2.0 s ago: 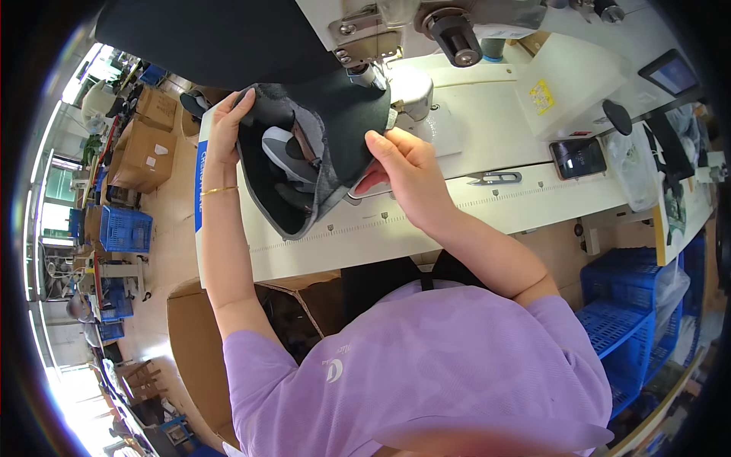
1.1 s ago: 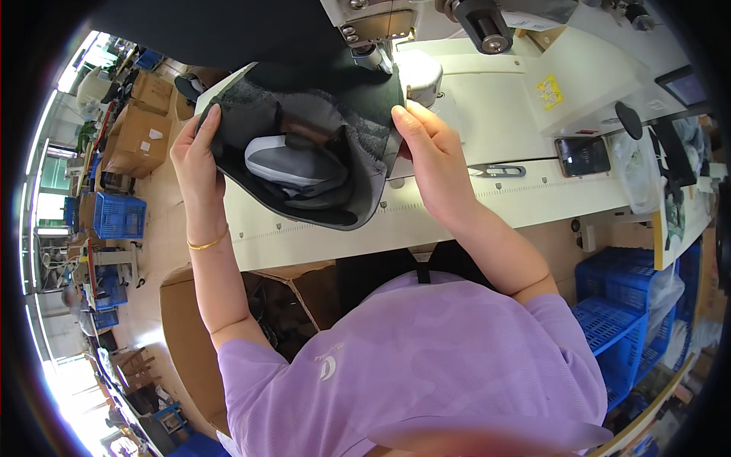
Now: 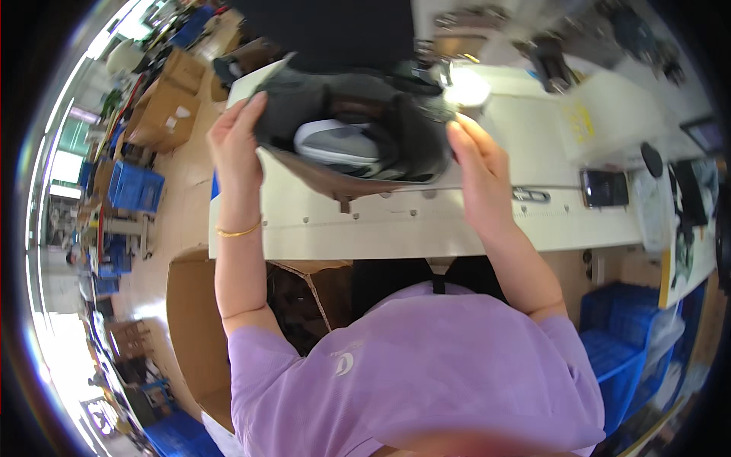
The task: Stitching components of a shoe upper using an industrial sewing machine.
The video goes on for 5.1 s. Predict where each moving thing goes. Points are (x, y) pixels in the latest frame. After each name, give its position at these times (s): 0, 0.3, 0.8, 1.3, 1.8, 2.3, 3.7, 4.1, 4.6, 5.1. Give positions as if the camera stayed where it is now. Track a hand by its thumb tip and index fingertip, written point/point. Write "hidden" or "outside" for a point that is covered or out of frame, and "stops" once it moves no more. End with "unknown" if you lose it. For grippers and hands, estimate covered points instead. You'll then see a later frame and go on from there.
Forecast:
brown shoe upper with black lining: (352, 131) (360, 118) hidden hidden hidden hidden hidden hidden hidden hidden
brown shoe upper with black lining: hidden hidden hidden hidden hidden hidden (196, 295) (296, 112) (327, 85) (327, 81)
brown shoe upper with black lining: hidden hidden hidden hidden hidden hidden (191, 334) (227, 244) (218, 189) (224, 155)
left hand: (260, 97)/(266, 89) (281, 101)/(288, 92) (212, 20)/(218, 20) (245, 330)/(236, 335) (352, 358)/(351, 371) (344, 356)/(327, 352) (169, 274)/(153, 254) (306, 169)/(254, 132) (262, 169)/(227, 141) (320, 162)/(294, 120)
right hand: (453, 129)/(441, 136) (455, 141)/(449, 117) (437, 190)/(425, 186) (318, 253)/(313, 249) (267, 257)/(254, 256) (270, 249)/(259, 249) (247, 243)/(232, 216) (325, 171)/(319, 139) (374, 104)/(385, 121) (400, 104)/(394, 118)

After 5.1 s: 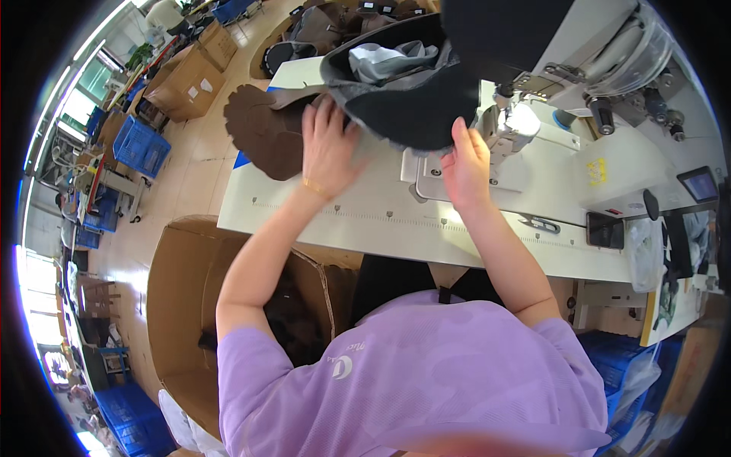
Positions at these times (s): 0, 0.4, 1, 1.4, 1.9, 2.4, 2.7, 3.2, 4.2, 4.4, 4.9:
brown shoe upper with black lining: (402, 82) (403, 128) (432, 125) (435, 121) (426, 123) (430, 121) (433, 123) (434, 121) (434, 106) (434, 109) (424, 123)
left hand: (366, 155)/(358, 108) (398, 174)/(402, 155) (427, 155)/(432, 134) (419, 146)/(425, 125) (410, 149)/(416, 121) (418, 146)/(422, 123) (414, 153)/(421, 123) (420, 148)/(425, 118) (460, 130)/(453, 101) (466, 127)/(462, 112) (482, 132)/(485, 135)
right hand: (461, 120)/(452, 131) (463, 178)/(448, 186) (499, 149)/(480, 145) (496, 149)/(478, 149) (492, 147)/(474, 149) (491, 147)/(474, 147) (498, 150)/(478, 156) (500, 147)/(479, 160) (505, 136)/(485, 149) stops

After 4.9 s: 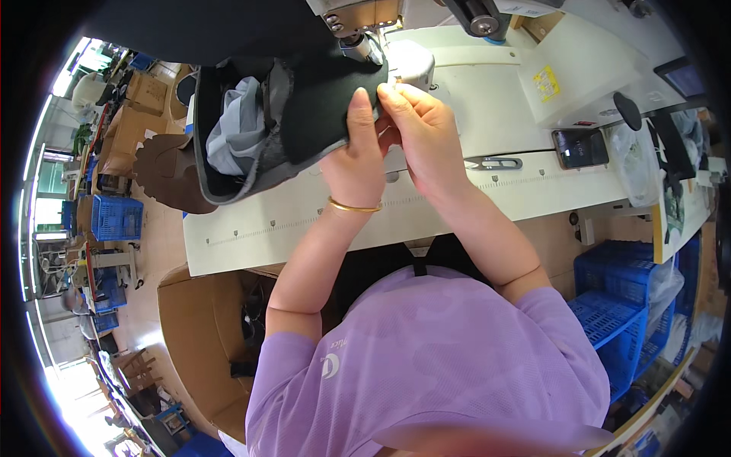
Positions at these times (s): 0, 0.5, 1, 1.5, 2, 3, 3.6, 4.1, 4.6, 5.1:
brown shoe upper with black lining: (286, 123) (288, 135) (291, 141) (286, 144) (282, 140) (284, 129) (329, 116) (239, 9) (232, 6) hidden
brown shoe upper with black lining: (171, 174) (171, 174) (171, 174) (171, 174) (171, 174) (171, 174) (171, 174) (171, 174) (209, 151) (172, 157)
left hand: (357, 99)/(368, 98) (187, 162)/(178, 137) (202, 91)/(209, 79) (189, 111)/(190, 99) (179, 115)/(183, 102) (179, 130)/(182, 115) (289, 174)/(262, 137) outside (177, 130)/(156, 126) (181, 187)/(175, 169)
right hand: (386, 92)/(373, 110) (357, 124)/(346, 134) (366, 117)/(353, 125) (375, 135)/(362, 127) (379, 118)/(364, 104) (391, 108)/(374, 115) (409, 91)/(404, 102) (423, 144)/(409, 142) (395, 177)/(382, 181) (335, 188)/(321, 194)

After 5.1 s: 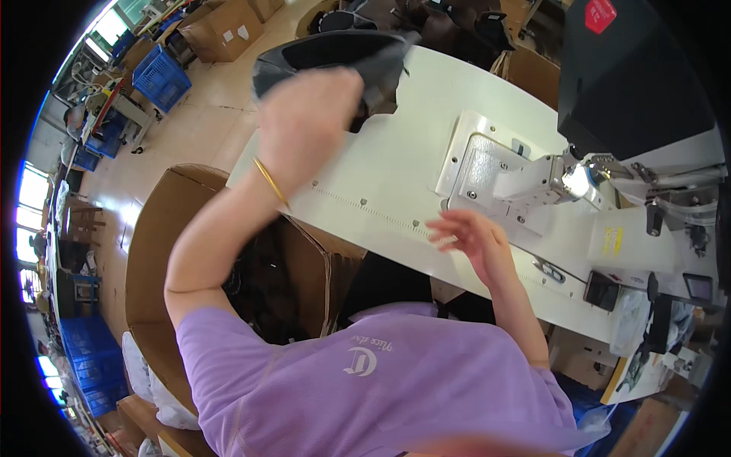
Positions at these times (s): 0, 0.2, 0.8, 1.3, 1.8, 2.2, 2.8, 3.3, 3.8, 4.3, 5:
brown shoe upper with black lining: (337, 71) (396, 147) (445, 163) (475, 157) (479, 153) (483, 150) (498, 140) (500, 136) (492, 144) (468, 153) (470, 163)
left hand: (338, 107)/(349, 87) (406, 237)/(423, 213) (436, 222)/(447, 196) (477, 183)/(490, 168) (475, 185)/(489, 159) (481, 185)/(497, 155) (502, 167)/(514, 150) (515, 168)/(522, 155) (526, 179)/(528, 161) (536, 197)/(531, 186) (425, 59)/(434, 57)
right hand: (464, 220)/(445, 214) (435, 177)/(420, 171) (518, 218)/(508, 204) (540, 211)/(524, 213) (542, 213)/(523, 210) (550, 206)/(527, 203) (554, 192)/(532, 190) (556, 189)/(538, 192) (557, 190)/(537, 195) (556, 192)/(540, 189) (535, 204)/(518, 190)

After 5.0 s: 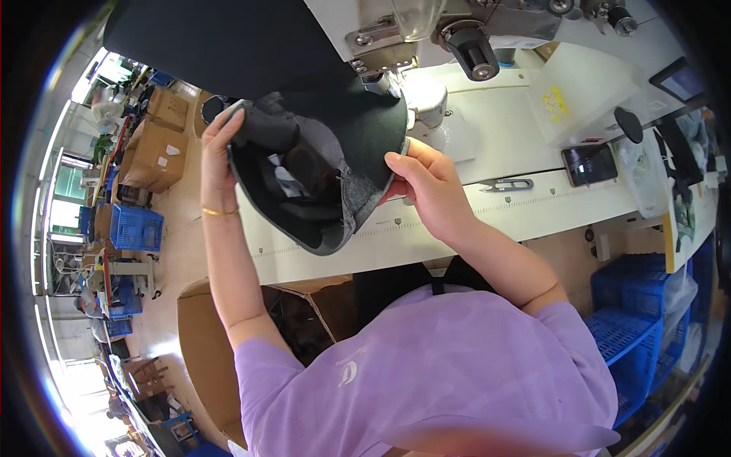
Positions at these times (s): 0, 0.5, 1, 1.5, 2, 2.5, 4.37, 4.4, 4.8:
brown shoe upper with black lining: (318, 166) (314, 165) (314, 159) (315, 156) (314, 152) (321, 127) hidden hidden hidden
brown shoe upper with black lining: hidden hidden hidden hidden hidden hidden (356, 356) (356, 354) (364, 368)
left hand: (239, 117)/(246, 106) (224, 126)/(233, 108) (216, 132)/(222, 112) (213, 134)/(215, 117) (218, 129)/(222, 114) (244, 119)/(248, 112) (361, 368)/(365, 369) (360, 368)/(365, 368) (372, 383)/(362, 389)
right hand: (392, 153)/(371, 154) (402, 137)/(381, 136) (411, 134)/(388, 130) (417, 126)/(394, 130) (413, 129)/(397, 128) (442, 159)/(430, 147) (263, 251)/(257, 243) stops

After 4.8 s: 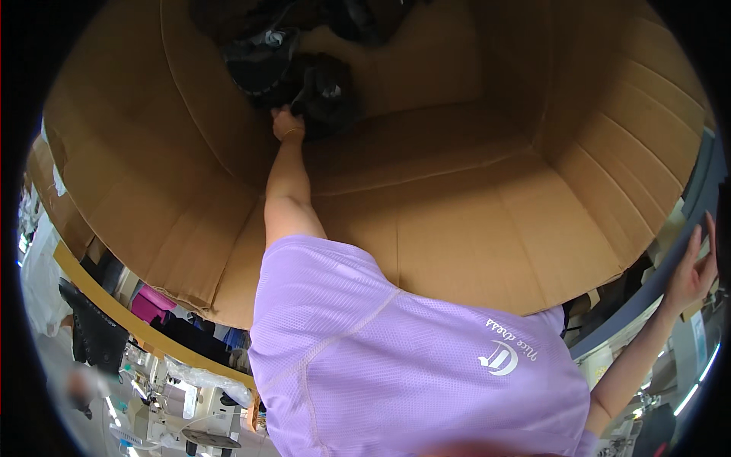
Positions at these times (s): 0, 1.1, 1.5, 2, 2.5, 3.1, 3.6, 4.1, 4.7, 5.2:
brown shoe upper with black lining: (324, 94) (344, 89) (393, 82) (633, 317) hidden (673, 341) (620, 331) (634, 364) (664, 378) (659, 384)
brown shoe upper with black lining: hidden (297, 103) (340, 68) hidden hidden (694, 294) hidden hidden hidden hidden
left hand: (304, 117)/(285, 104) (334, 110)/(317, 110) (370, 88)/(355, 85) (580, 374)/(594, 409) unknown
right hand: (702, 230)/(711, 215) (693, 229)/(702, 212) (688, 243)/(703, 238) (693, 239)/(705, 238) (648, 394)/(666, 379) (642, 356)/(648, 346) (591, 361)/(599, 353) (617, 382)/(616, 378) (627, 390)/(630, 381) (627, 400)/(629, 394)

